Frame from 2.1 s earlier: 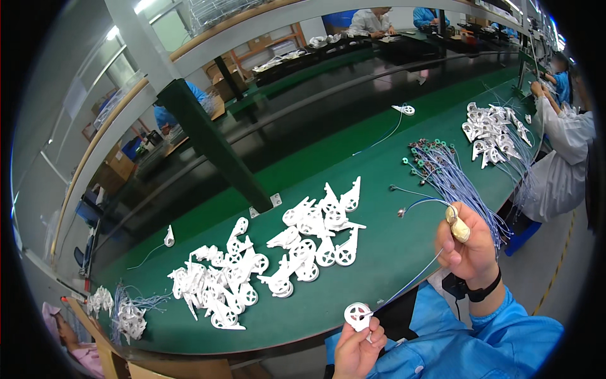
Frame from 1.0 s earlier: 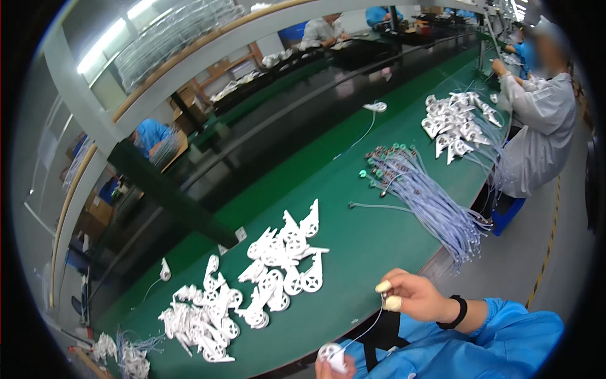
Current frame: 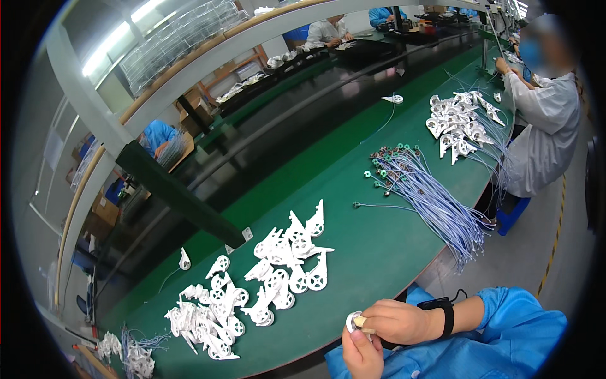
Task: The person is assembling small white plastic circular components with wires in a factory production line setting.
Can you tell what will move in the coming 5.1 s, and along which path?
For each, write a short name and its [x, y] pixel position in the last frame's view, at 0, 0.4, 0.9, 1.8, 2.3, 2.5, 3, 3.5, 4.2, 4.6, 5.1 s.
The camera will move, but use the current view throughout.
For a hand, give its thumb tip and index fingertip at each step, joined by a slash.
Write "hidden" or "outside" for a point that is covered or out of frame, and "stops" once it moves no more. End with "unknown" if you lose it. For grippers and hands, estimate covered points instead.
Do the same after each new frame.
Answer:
white plastic wheel housing: [356, 323] [359, 324] [352, 325] [353, 325] [339, 326] [332, 329] [309, 128] [337, 110] stops
blue wire with round circuit board: hidden hidden hidden hidden hidden [336, 324] [292, 168] [322, 150] stops
white plastic wheel housing: [317, 278] [317, 278] [317, 278] [317, 278] [317, 278] [317, 278] [317, 278] [323, 269] [334, 296] [353, 299] [382, 301]
blue wire with round circuit board: hidden hidden hidden hidden hidden hidden hidden hidden [428, 179] [448, 153] [455, 204]
left hand: [354, 332]/[354, 318] [362, 331]/[360, 319] [356, 331]/[358, 319] [338, 331]/[366, 328] [345, 325]/[362, 321] [333, 323]/[347, 317] [307, 297]/[302, 293] [326, 286]/[322, 280] [337, 303]/[332, 303] [356, 303]/[348, 290] [382, 303]/[382, 296]
right hand: [370, 332]/[363, 324] [371, 331]/[363, 324] [367, 334]/[363, 328] [371, 330]/[355, 323] [365, 326]/[353, 315] [356, 322]/[345, 300] [386, 192]/[382, 186] [427, 190]/[426, 189] [415, 168]/[416, 167] [446, 117]/[445, 120] [473, 114]/[475, 125]

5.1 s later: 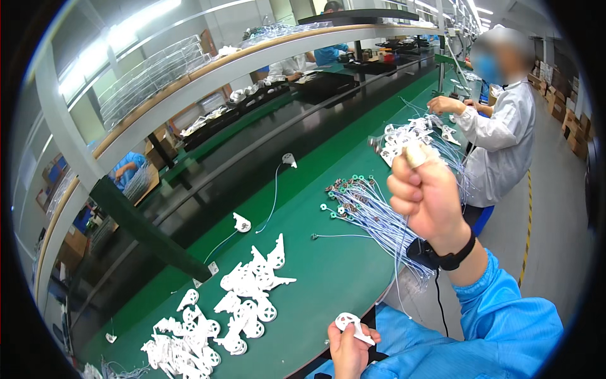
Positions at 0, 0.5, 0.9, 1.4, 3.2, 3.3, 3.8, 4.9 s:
white plastic wheel housing: [348, 324] [319, 340] [339, 331] [337, 332] [325, 375] [331, 373] [330, 359] [326, 358]
blue wire with round circuit board: [401, 232] [385, 225] [418, 178] [380, 277] [338, 369] [337, 372] [335, 358] hidden
left hand: [349, 326]/[348, 320] [324, 342]/[322, 337] [345, 336]/[339, 329] [342, 341]/[337, 330] outside/[316, 371] outside/[320, 367] [324, 368]/[326, 352] [327, 363]/[324, 351]
right hand: [415, 148]/[417, 159] [386, 170]/[380, 174] [430, 142]/[417, 130] [394, 215]/[377, 215] [356, 355]/[346, 345] [354, 359]/[345, 350] [340, 365]/[329, 354] [338, 362]/[329, 358]

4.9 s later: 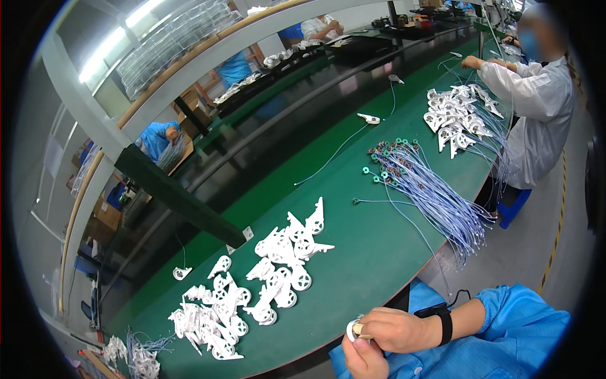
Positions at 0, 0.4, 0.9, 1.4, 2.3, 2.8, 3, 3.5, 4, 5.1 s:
white plastic wheel housing: [354, 331] [351, 330] [346, 324] [345, 321] [297, 196] [269, 151] stops
blue wire with round circuit board: hidden hidden [344, 324] [329, 314] [303, 293] [307, 156] stops
white plastic wheel housing: [301, 280] [301, 280] [301, 280] [301, 280] [301, 280] [301, 276] [296, 253] [286, 242] [360, 350] [328, 335]
blue wire with round circuit board: [419, 232] [419, 232] [419, 232] [419, 232] [414, 222] [412, 217] [412, 218] [417, 216] [415, 265] [391, 312]
left hand: [357, 339]/[355, 325] [358, 339]/[351, 326] [328, 333]/[358, 330] [334, 331]/[359, 332] [276, 359]/[282, 342] [313, 274]/[301, 268] [314, 251]/[298, 246] [298, 240]/[290, 235] [348, 357]/[345, 348] [335, 335]/[332, 330]
right hand: [368, 339]/[360, 333] [363, 339]/[359, 334] [375, 324]/[357, 313] [360, 331]/[348, 325] [301, 230]/[297, 207] [418, 213]/[422, 210] [413, 231]/[418, 220] [406, 192]/[404, 193] [425, 214]/[419, 220] [426, 287]/[417, 279]

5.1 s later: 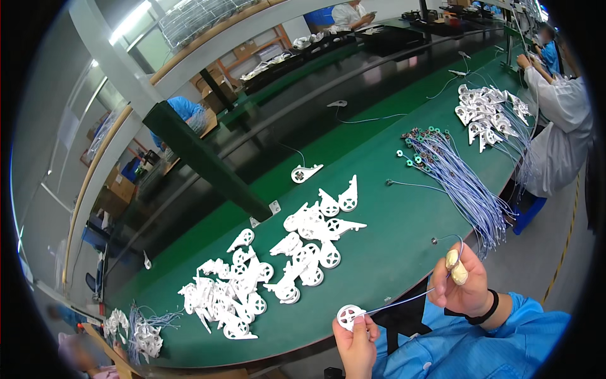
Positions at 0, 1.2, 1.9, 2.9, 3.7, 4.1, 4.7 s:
white plastic wheel housing: [351, 317] [370, 329] [342, 356] [373, 321] [379, 313] [378, 313] [378, 308]
blue wire with round circuit board: [421, 295] [404, 314] [362, 307] [376, 321] hidden hidden hidden
left hand: [359, 318]/[356, 313] [372, 333]/[372, 324] [346, 358]/[349, 354] [367, 335]/[366, 313] [381, 324]/[369, 309] [382, 320]/[369, 308] [379, 319]/[367, 304]
right hand: [460, 268]/[452, 259] [409, 322]/[401, 317] [416, 274]/[401, 266] [386, 330]/[381, 318] [390, 321]/[385, 317] [386, 319]/[384, 315] [386, 320]/[381, 311]

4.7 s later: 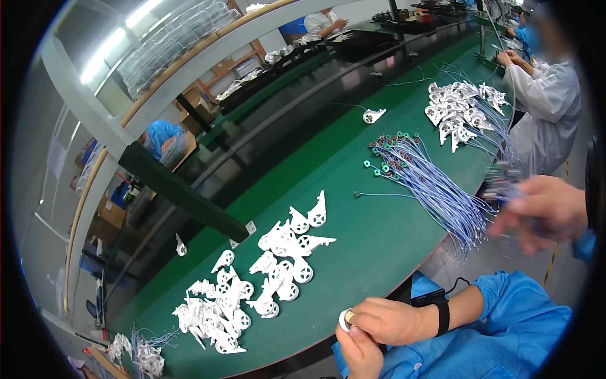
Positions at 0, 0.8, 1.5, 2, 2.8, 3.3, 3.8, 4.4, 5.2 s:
white plastic wheel housing: [347, 320] [344, 322] [353, 320] [248, 146] [379, 87] stops
blue wire with round circuit board: hidden hidden [353, 317] [279, 255] [365, 121] stops
small bunch of blue wires: [516, 204] [516, 204] [516, 204] [516, 204] [382, 223] [387, 217] [397, 213] [394, 201] [376, 283]
left hand: [352, 329]/[341, 316] [338, 328]/[353, 329] [334, 321]/[358, 319] [266, 348]/[283, 332] [310, 327]/[319, 321] [306, 330]/[312, 326] unknown
right hand: [359, 330]/[353, 322] [359, 330]/[346, 321] [361, 326]/[347, 303] [273, 141]/[267, 132] [352, 220]/[362, 184] [354, 197]/[359, 201] [367, 201]/[371, 202] [361, 160]/[355, 164] [366, 243]/[367, 247]

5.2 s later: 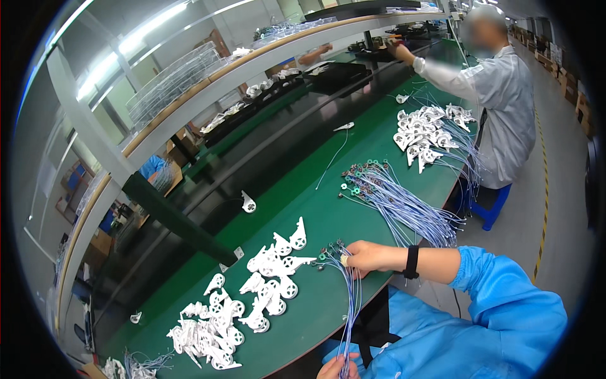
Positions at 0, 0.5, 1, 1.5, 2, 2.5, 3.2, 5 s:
small bunch of blue wires: [352, 294] [334, 302] [336, 303] [335, 295] stops
blue wire with round circuit board: hidden [353, 298] [383, 275] [419, 274] [455, 272] [460, 248] [377, 310] [328, 348]
white plastic wheel housing: [298, 239] [298, 239] [298, 239] [298, 239] [296, 240] [275, 258] [304, 351] outside
left hand: [341, 356]/[353, 354] [326, 368]/[336, 369] [321, 367]/[333, 371] [313, 366]/[310, 361] [296, 252]/[288, 246] [277, 265]/[274, 261] [298, 347]/[297, 344] outside
right hand: [342, 261]/[344, 266] [351, 262]/[358, 267] [383, 224]/[381, 229] [419, 218]/[413, 226] [464, 214]/[456, 217] [466, 202]/[459, 205] [407, 219]/[390, 220] [343, 324]/[330, 327]

